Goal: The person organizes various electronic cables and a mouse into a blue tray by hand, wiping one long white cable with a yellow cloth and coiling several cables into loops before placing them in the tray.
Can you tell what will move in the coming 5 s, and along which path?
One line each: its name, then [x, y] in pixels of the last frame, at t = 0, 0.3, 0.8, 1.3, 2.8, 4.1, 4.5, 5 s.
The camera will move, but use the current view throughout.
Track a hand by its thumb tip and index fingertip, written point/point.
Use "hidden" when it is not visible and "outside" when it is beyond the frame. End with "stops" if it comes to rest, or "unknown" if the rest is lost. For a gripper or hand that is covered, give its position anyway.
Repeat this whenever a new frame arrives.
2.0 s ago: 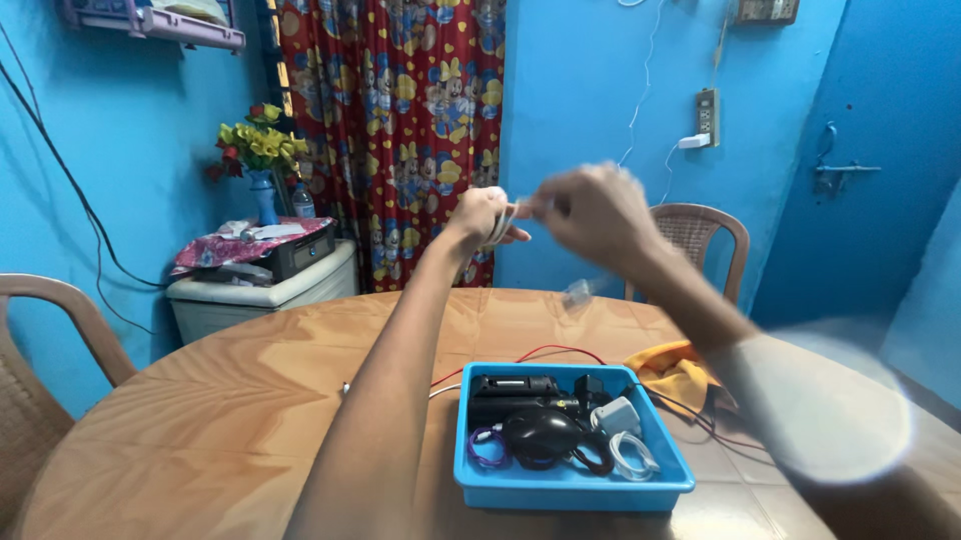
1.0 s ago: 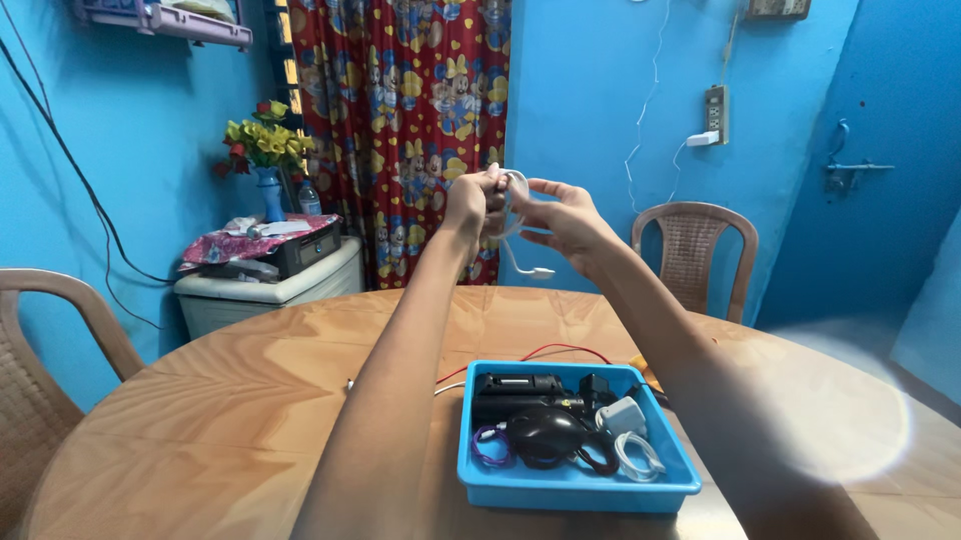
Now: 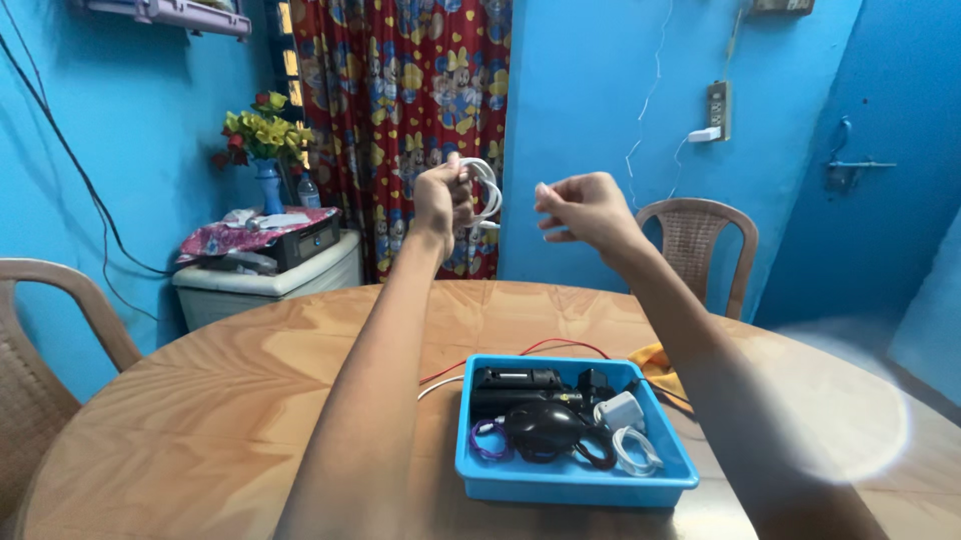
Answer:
white cable: [483, 191] [493, 190] [483, 190] [513, 190] [529, 205] [522, 201] [506, 200] [511, 194]
left hand: [448, 160]/[459, 181] [464, 159]/[475, 183] [449, 155]/[455, 179] [481, 149]/[481, 178] [503, 160]/[501, 184] [504, 175]/[496, 200] [481, 161]/[487, 185] [486, 150]/[493, 179]
right hand: [533, 186]/[537, 208] [499, 205]/[500, 223] [543, 176]/[534, 192] [520, 207]/[512, 197] [548, 201]/[547, 224] [545, 208]/[534, 222] [537, 220]/[530, 224] [525, 212]/[518, 195]

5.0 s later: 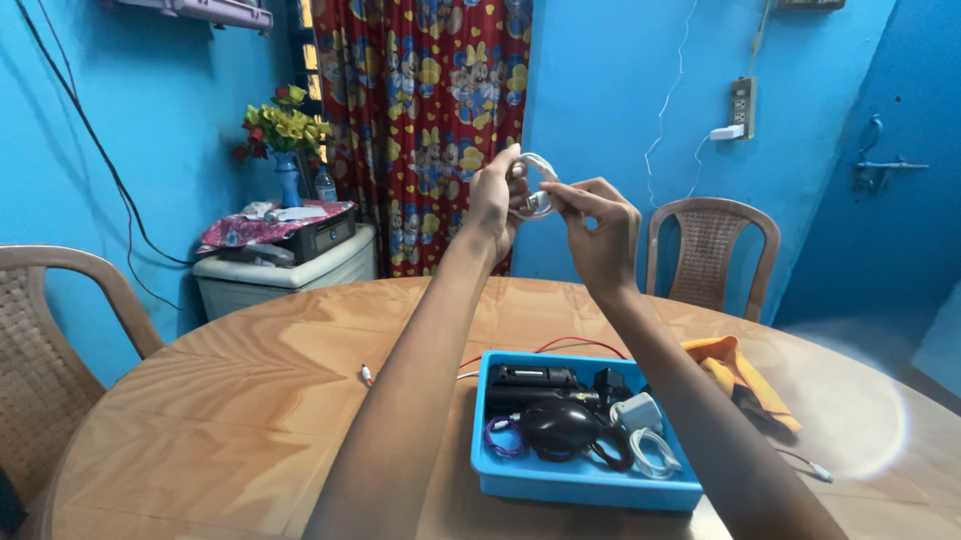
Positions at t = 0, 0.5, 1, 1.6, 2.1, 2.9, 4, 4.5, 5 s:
white cable: [536, 185] [534, 199] [550, 218] [546, 277] [529, 367] [519, 450] stops
red cable: [577, 339] [577, 339] [577, 339] [577, 339] [577, 339] [577, 339] [552, 327] [524, 263] [545, 333]
left hand: [512, 139]/[518, 169] [521, 155]/[526, 178] [529, 201]/[526, 209] [528, 266]/[528, 272] [520, 352]/[509, 354] [494, 446]/[490, 421] [412, 376]/[410, 366] [448, 297]/[437, 308] [439, 274]/[432, 295]
right hand: [551, 203]/[544, 186] [544, 208]/[557, 184] [583, 203]/[576, 194] [551, 258]/[550, 241] [541, 355]/[547, 329] [523, 435]/[525, 422] [467, 339]/[463, 334] [486, 282]/[487, 280] [676, 367]/[701, 328]

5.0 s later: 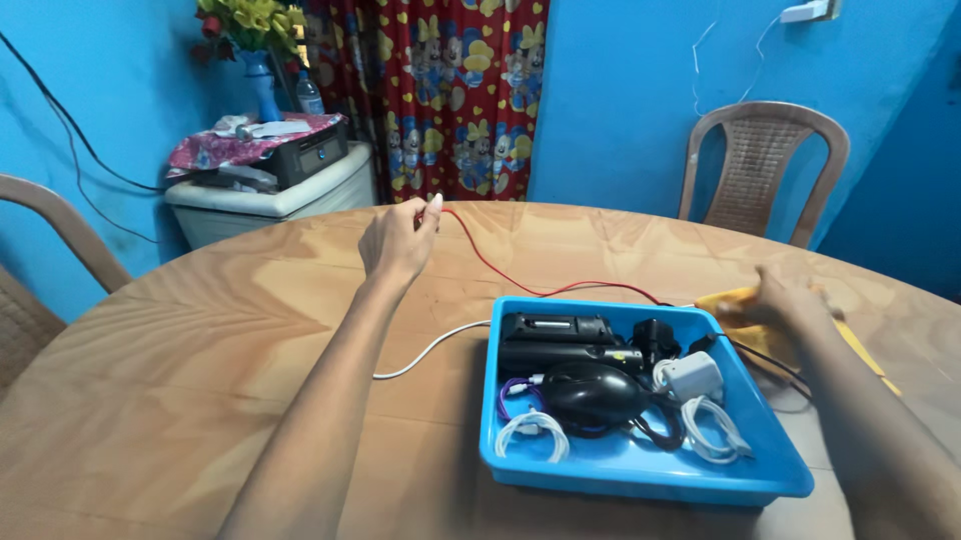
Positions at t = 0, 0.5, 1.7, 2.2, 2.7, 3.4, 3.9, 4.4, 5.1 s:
red cable: [578, 283] [591, 274] [593, 272] [616, 280] [589, 169] [542, 220] [498, 284] [504, 287] [561, 202]
yellow cloth: [781, 322] [770, 236] [537, 220] [560, 220] [816, 216] outside outside hidden hidden
left hand: [437, 202]/[429, 229] [500, 200]/[505, 211] [503, 171]/[498, 164] [488, 175]/[479, 181] [317, 181]/[308, 186] [184, 235]/[170, 255] [301, 202]/[315, 226] [437, 170]/[446, 180] [528, 80]/[549, 55]
right hand: [726, 312]/[762, 265] [773, 211]/[816, 183] [545, 188]/[516, 172] [572, 221]/[561, 189] [769, 204]/[766, 163] outside/[940, 206] [911, 217]/[887, 220] [889, 237]/[884, 229] [530, 174]/[532, 179]

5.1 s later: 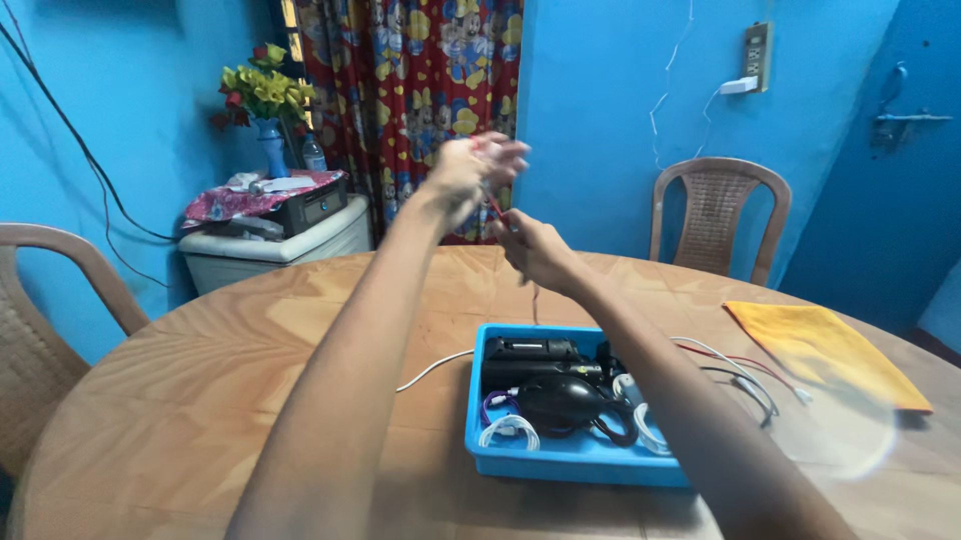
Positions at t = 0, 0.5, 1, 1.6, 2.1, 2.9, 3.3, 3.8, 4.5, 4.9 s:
red cable: [518, 247] [624, 210] [510, 136] [517, 166] [523, 168] [549, 141] [524, 194] [551, 162] [527, 170] [523, 149]
left hand: [494, 157]/[511, 138] [491, 148]/[498, 144] [496, 112]/[547, 132] [519, 145]/[536, 158] [534, 51]/[562, 63] [548, 88]/[579, 99] [542, 162]/[545, 186] [541, 105]/[525, 137] [532, 112]/[500, 157] [530, 107]/[492, 138]
right hand: [498, 226]/[501, 230] [535, 194]/[543, 185] [545, 127]/[522, 133] [537, 166]/[547, 154] [525, 215]/[523, 212] [558, 191]/[550, 195] [558, 170]/[570, 158] [549, 167]/[543, 149] [554, 163]/[535, 172] [539, 176]/[535, 154]

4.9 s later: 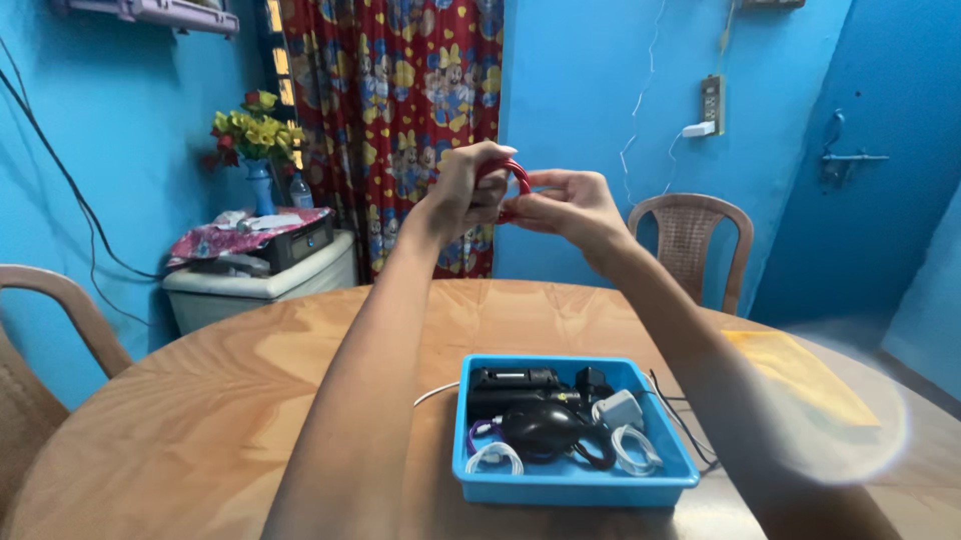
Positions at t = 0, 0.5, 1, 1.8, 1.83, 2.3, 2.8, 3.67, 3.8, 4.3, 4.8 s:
red cable: [506, 186] [471, 192] [498, 204] [491, 198] [491, 198] [522, 218] [527, 212] [515, 225] [515, 227] [532, 327] [552, 448]
left hand: [512, 150]/[478, 177] [452, 154]/[449, 188] [492, 164]/[475, 194] [473, 153]/[464, 187] [474, 154]/[465, 187] [524, 175]/[518, 205] [519, 178]/[507, 202] [504, 215]/[506, 211] [505, 212]/[505, 212] [525, 314]/[516, 300] [548, 447]/[537, 438]
right hand: [521, 210]/[517, 190] [524, 198]/[534, 204] [526, 180]/[531, 214] [526, 195]/[525, 185] [522, 198]/[530, 185] [538, 214]/[574, 200] [551, 215]/[547, 207] [519, 223]/[524, 220] [513, 246]/[519, 227] [557, 354]/[550, 315] [589, 471]/[572, 437]

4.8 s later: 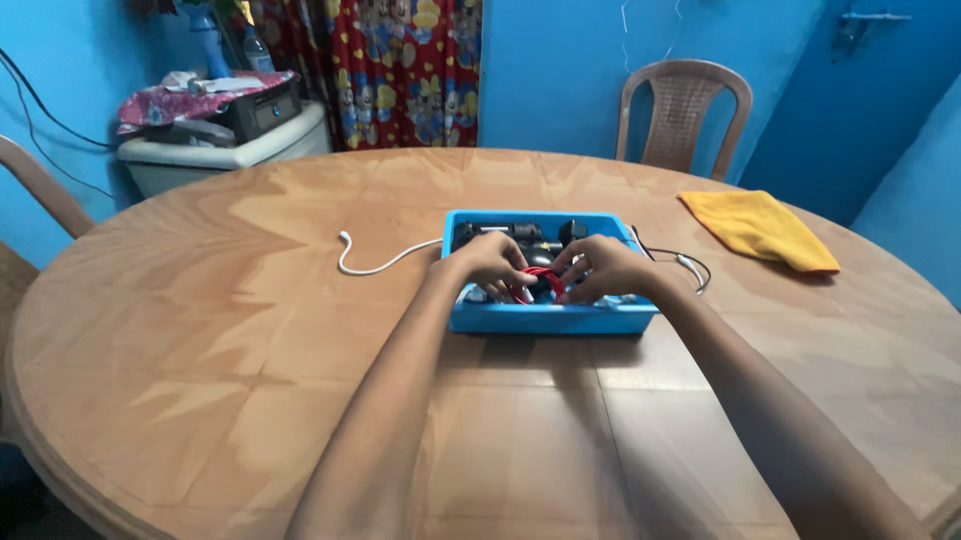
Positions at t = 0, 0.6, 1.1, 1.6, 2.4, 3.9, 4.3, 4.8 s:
black cable: [691, 267] [691, 267] [665, 267] [656, 197] [624, 20] outside outside outside
left hand: [534, 283]/[523, 278] [477, 219]/[471, 229] [488, 201]/[484, 214] [505, 203]/[500, 211] [550, 98]/[539, 109] outside [535, 12]/[542, 37] outside/[511, 28]
right hand: [572, 301]/[557, 274] [630, 221]/[636, 222] [645, 252]/[640, 256] [659, 206]/[664, 205] [637, 15]/[625, 7] [544, 23]/[535, 23] [537, 79]/[535, 84] [539, 29]/[526, 6]

